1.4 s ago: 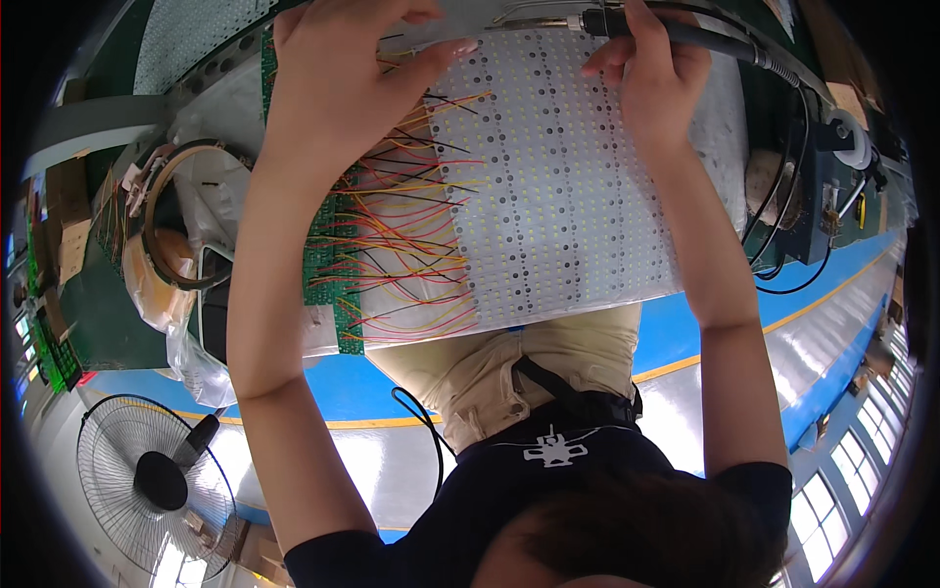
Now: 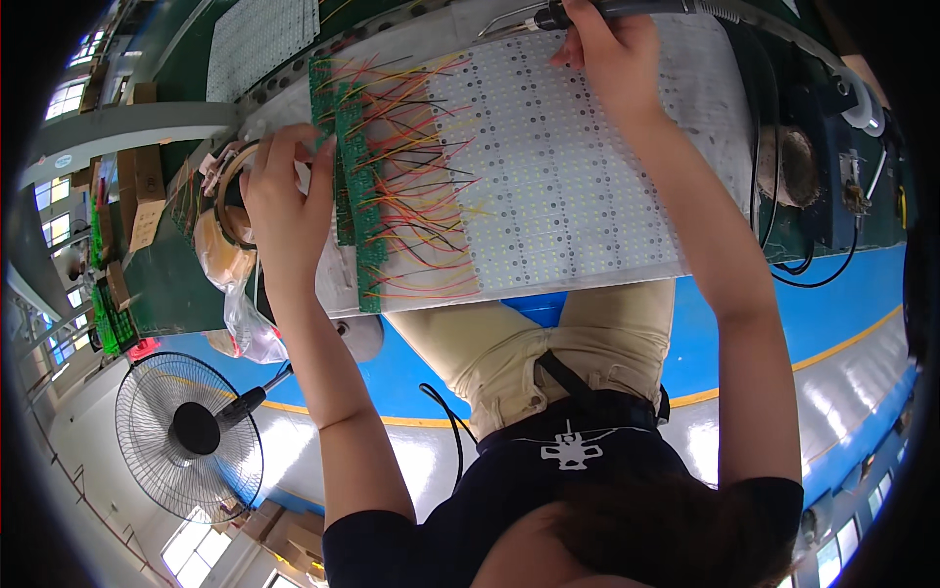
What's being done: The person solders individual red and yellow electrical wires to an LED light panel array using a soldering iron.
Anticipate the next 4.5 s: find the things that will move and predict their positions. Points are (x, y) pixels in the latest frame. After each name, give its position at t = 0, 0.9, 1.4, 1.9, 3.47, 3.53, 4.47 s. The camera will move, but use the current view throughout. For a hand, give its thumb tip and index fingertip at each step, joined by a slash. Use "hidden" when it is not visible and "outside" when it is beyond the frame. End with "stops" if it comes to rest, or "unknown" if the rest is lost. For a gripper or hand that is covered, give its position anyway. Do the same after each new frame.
soldering iron: (585, 10) (588, 23) (595, 24) (588, 26) (582, 30) (582, 31) hidden
green circuit board strip with wires: (336, 154) (363, 214) (364, 214) (325, 134) stops
thin red wire: hidden hidden hidden (458, 86) (459, 69) stops
left hand: (329, 144)/(322, 152) (426, 97)/(413, 84) (418, 102)/(406, 98) (436, 93)/(428, 89) (435, 82)/(434, 77) (435, 81)/(434, 77) (443, 82)/(438, 79)
right hand: outside/(566, 36) outside/(593, 23) (596, 1)/(601, 22) (589, 0)/(598, 22) stops

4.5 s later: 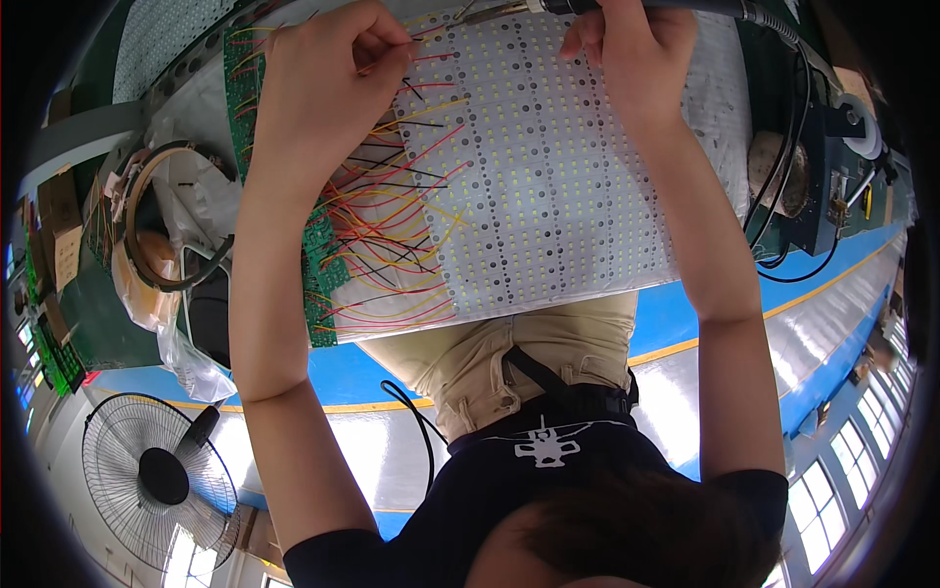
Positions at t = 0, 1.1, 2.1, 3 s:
left hand: (399, 50)/(392, 46) (400, 52)/(396, 44) (401, 53)/(396, 43) (406, 47)/(405, 30)

